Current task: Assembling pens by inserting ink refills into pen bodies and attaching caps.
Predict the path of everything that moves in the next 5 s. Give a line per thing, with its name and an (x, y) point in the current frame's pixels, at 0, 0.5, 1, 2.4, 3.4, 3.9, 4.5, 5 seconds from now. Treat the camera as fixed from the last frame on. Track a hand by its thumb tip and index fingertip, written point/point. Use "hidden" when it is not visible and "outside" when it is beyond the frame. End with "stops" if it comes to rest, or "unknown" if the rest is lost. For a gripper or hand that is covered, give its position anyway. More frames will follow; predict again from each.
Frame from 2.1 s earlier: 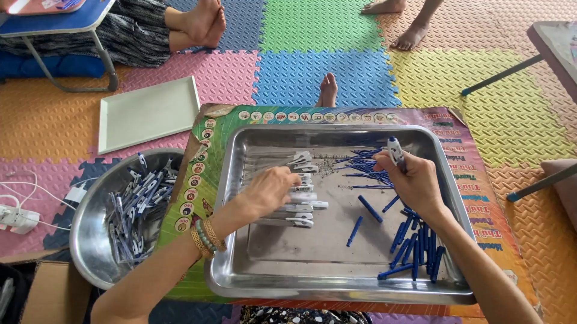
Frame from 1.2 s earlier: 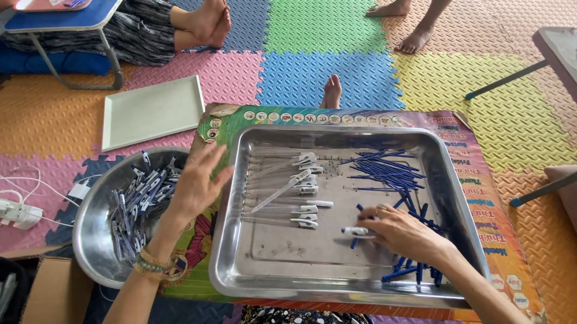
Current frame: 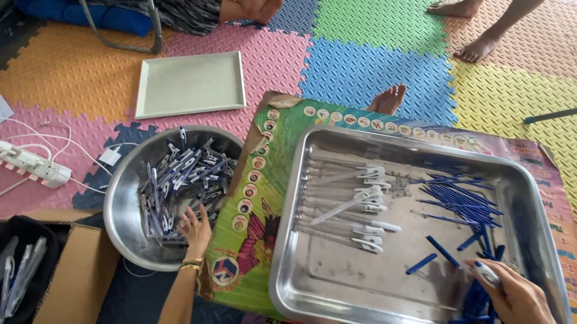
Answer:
white and blue retractable pen: (488, 274) (534, 306) outside (505, 318) (451, 289) (449, 300) outside (429, 250)
bunch of white and blue pens: hidden hidden (211, 197) (276, 215) (277, 268) stops
clear pen with white clip: hidden hidden hidden hidden (356, 292) (360, 293) (356, 296) (364, 312)
left hand: (206, 220)/(201, 198) (224, 214)/(209, 175) (219, 202)/(222, 184) (274, 202)/(273, 184) (356, 298)/(367, 271) (360, 306)/(370, 276) (361, 300)/(368, 276) (366, 322)/(379, 306)
right hand: (483, 284)/(473, 263) (548, 296)/(539, 292) (546, 308)/(534, 304) (488, 314)/(486, 295) (396, 292)/(403, 271) (390, 292)/(401, 286) (365, 314)/(361, 305) (393, 273)/(388, 275)

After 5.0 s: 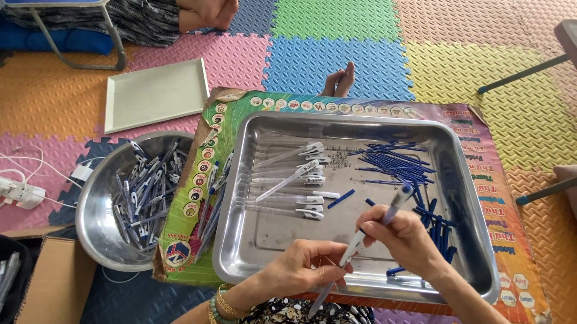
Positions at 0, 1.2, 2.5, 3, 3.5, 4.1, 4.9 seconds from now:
white and blue retractable pen: (397, 203) (439, 151) (432, 151) (342, 212) (397, 251) (405, 228) hidden
clear pen with white clip: (339, 268) (305, 195) (285, 185) stops
clear pen with white clip: hidden hidden hidden hidden hidden (219, 179) (203, 166)
blue plastic pen plunger: (341, 199) (341, 199) (341, 199) (354, 202) hidden hidden hidden
left hand: (341, 277)/(354, 261) (295, 197)/(302, 196) (340, 171)/(342, 157) (219, 190)/(220, 177) (217, 207)/(212, 193) (218, 190)/(219, 184) unknown
right hand: (365, 230)/(361, 232) (415, 170)/(411, 178) (424, 157)/(446, 137) (357, 208)/(344, 203) (413, 253)/(402, 242) (402, 236)/(400, 232) unknown

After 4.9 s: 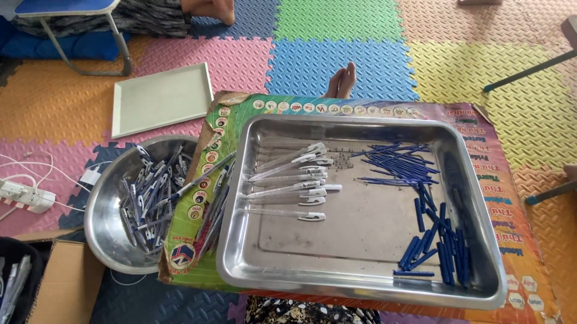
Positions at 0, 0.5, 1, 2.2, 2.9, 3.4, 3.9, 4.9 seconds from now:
white and blue retractable pen: hidden hidden hidden (448, 177) (429, 193) (396, 257) (411, 140) (409, 151)
clear pen with white clip: (202, 177) (202, 177) (212, 165) (344, 195) (347, 205) (342, 208) (348, 219) (347, 150)

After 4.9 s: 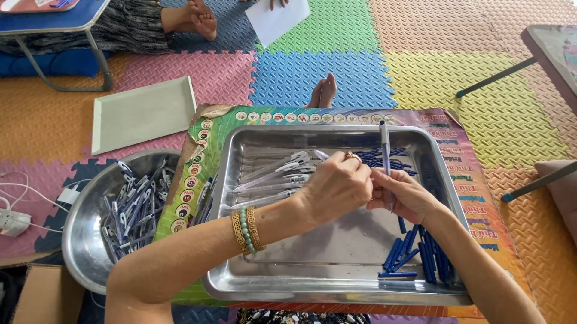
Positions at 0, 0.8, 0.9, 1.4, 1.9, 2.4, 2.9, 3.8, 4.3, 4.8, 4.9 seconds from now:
white and blue retractable pen: (386, 157) (389, 164) (384, 167) (361, 196) (364, 192) (415, 235) (412, 233) (460, 223) (411, 207) (408, 205) (404, 209)
clear pen with white clip: (326, 158) (328, 184) (321, 197) (303, 189) (271, 161) (271, 154) (272, 151) (272, 151) hidden hidden hidden
clear pen with white clip: hidden hidden hidden hidden hidden hidden hidden (235, 191) (329, 213) stops
thin blue ink refill: hidden hidden hidden (348, 208) (371, 233) (396, 261) stops
left hand: (361, 183)/(355, 180) (322, 213)/(320, 215) (321, 215)/(320, 219) (305, 188)/(312, 193) (280, 164)/(286, 159) (271, 158)/(279, 149) (205, 205)/(199, 181) (238, 197)/(244, 176) (332, 212)/(340, 196) stops
right hand: (380, 173)/(365, 179) (376, 183)/(373, 195) (378, 182)/(375, 202) (363, 214)/(356, 213) (378, 200)/(378, 201) (420, 243)/(412, 232) (416, 243)/(408, 229) (430, 216)/(408, 231) (352, 207)/(354, 198) (349, 205)/(352, 202) (346, 205)/(350, 204)

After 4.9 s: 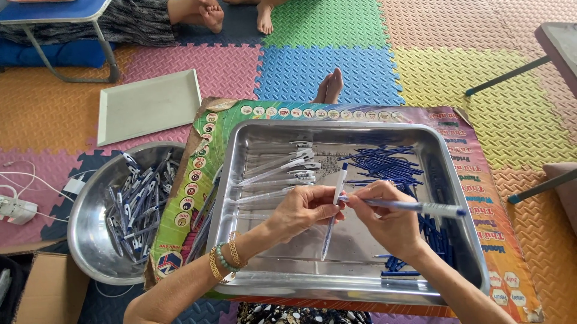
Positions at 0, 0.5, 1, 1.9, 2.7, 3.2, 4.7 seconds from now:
white and blue retractable pen: (410, 206) (413, 195) (457, 117) (430, 126) (427, 145) (468, 162) (462, 188)
clear pen with white clip: (333, 212) (331, 222) (328, 227) (299, 161) (276, 169) stops
thin blue ink refill: hidden hidden (381, 173) (379, 156) (389, 174) (416, 189) (376, 187)
left hand: (337, 208)/(344, 192) (339, 215)/(347, 203) (335, 225)/(346, 210) (310, 162)/(313, 163) (314, 171)/(318, 154) (351, 173)/(345, 178) (187, 199)/(188, 204)
right hand: (351, 201)/(356, 200) (372, 185)/(366, 181) (429, 133)/(419, 146) (409, 148)/(405, 153) (410, 167)/(404, 172) (444, 184)/(438, 192) (444, 194)/(422, 199)

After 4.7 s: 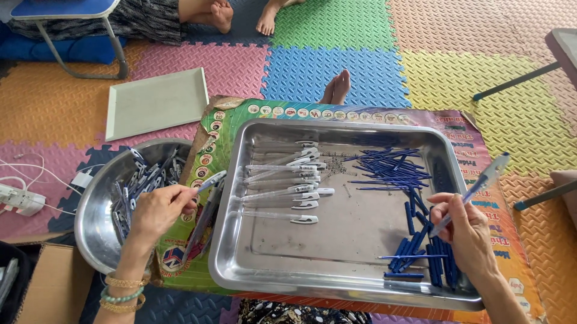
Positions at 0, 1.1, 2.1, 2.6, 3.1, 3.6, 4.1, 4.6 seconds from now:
white and blue retractable pen: (471, 193) (414, 216) (396, 279) (402, 195) (388, 218) (463, 216) (425, 239) (374, 301)
clear pen with white clip: (194, 192) (325, 235) (333, 231) (334, 244) (328, 244) (333, 234) stops
left hand: (194, 195)/(195, 199) (327, 240)/(338, 219) (342, 234)/(343, 215) (345, 247)/(353, 232) (339, 245)/(351, 228) (339, 241)/(349, 223) (342, 240)/(344, 222) (340, 235)/(342, 219)
right hand: (453, 198)/(429, 203) (352, 230)/(362, 215) (346, 238)/(344, 233) (373, 208)/(364, 210) (372, 213)/(375, 225) (400, 217)/(386, 224) (354, 235)/(363, 226) (345, 249)/(340, 241)

